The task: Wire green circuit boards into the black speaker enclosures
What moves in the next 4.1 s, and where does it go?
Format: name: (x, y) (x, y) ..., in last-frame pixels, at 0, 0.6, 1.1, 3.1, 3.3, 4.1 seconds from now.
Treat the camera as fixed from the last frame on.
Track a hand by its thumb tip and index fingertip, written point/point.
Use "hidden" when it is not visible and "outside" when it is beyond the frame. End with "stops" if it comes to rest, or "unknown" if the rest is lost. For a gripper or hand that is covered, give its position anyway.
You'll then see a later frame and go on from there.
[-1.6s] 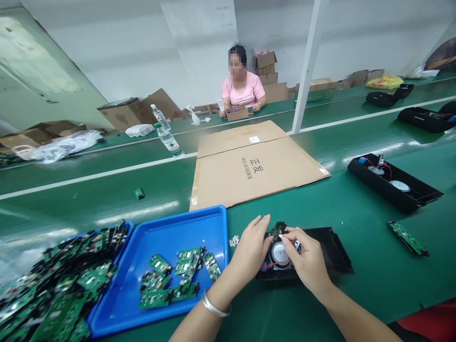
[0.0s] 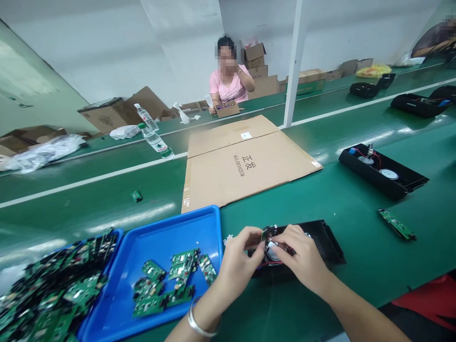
green circuit board: (268, 237) (239, 290) (266, 249) hidden (255, 246) (270, 250)
left hand: (263, 243)/(267, 238) (250, 293)/(248, 288) (275, 253)/(271, 247) unknown
right hand: (276, 242)/(273, 246) (315, 245)/(314, 256) (292, 245)/(287, 252) (278, 226)/(271, 211) (274, 228)/(273, 228) (289, 250)/(286, 256)

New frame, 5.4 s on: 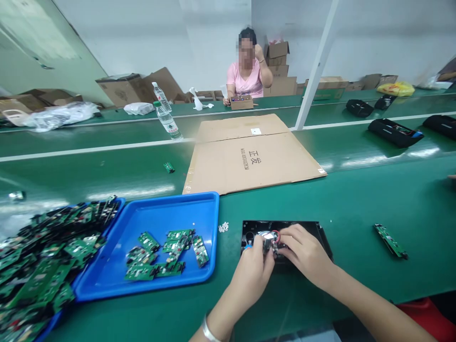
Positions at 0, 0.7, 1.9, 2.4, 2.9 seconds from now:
black speaker enclosure: (285, 243) (285, 244) (310, 212) (350, 199) (386, 187)
green circuit board: (270, 244) (275, 245) hidden (390, 166) (390, 166)
small green circuit board: (169, 167) (169, 167) (169, 167) (178, 165) (175, 166)
left hand: (270, 251)/(272, 249) (269, 248)/(268, 251) (232, 230)/(228, 216) (181, 168)/(178, 166) (176, 172)/(174, 175)
right hand: (281, 245)/(279, 246) (283, 252)/(277, 238) (324, 229)/(322, 202) unknown

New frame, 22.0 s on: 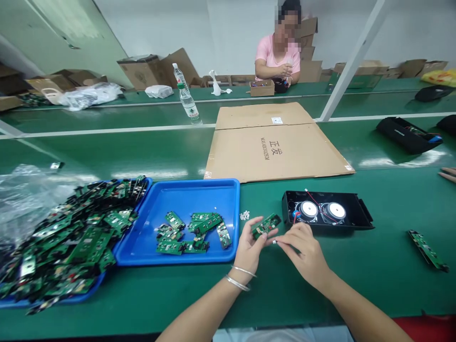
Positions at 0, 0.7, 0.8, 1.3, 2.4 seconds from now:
green circuit board: (266, 226) (277, 230) (277, 230) (280, 233) (267, 243)
left hand: (269, 232)/(261, 221) (271, 237)/(272, 232) (272, 238)/(272, 233) (275, 245)/(275, 238) (275, 262)/(268, 233)

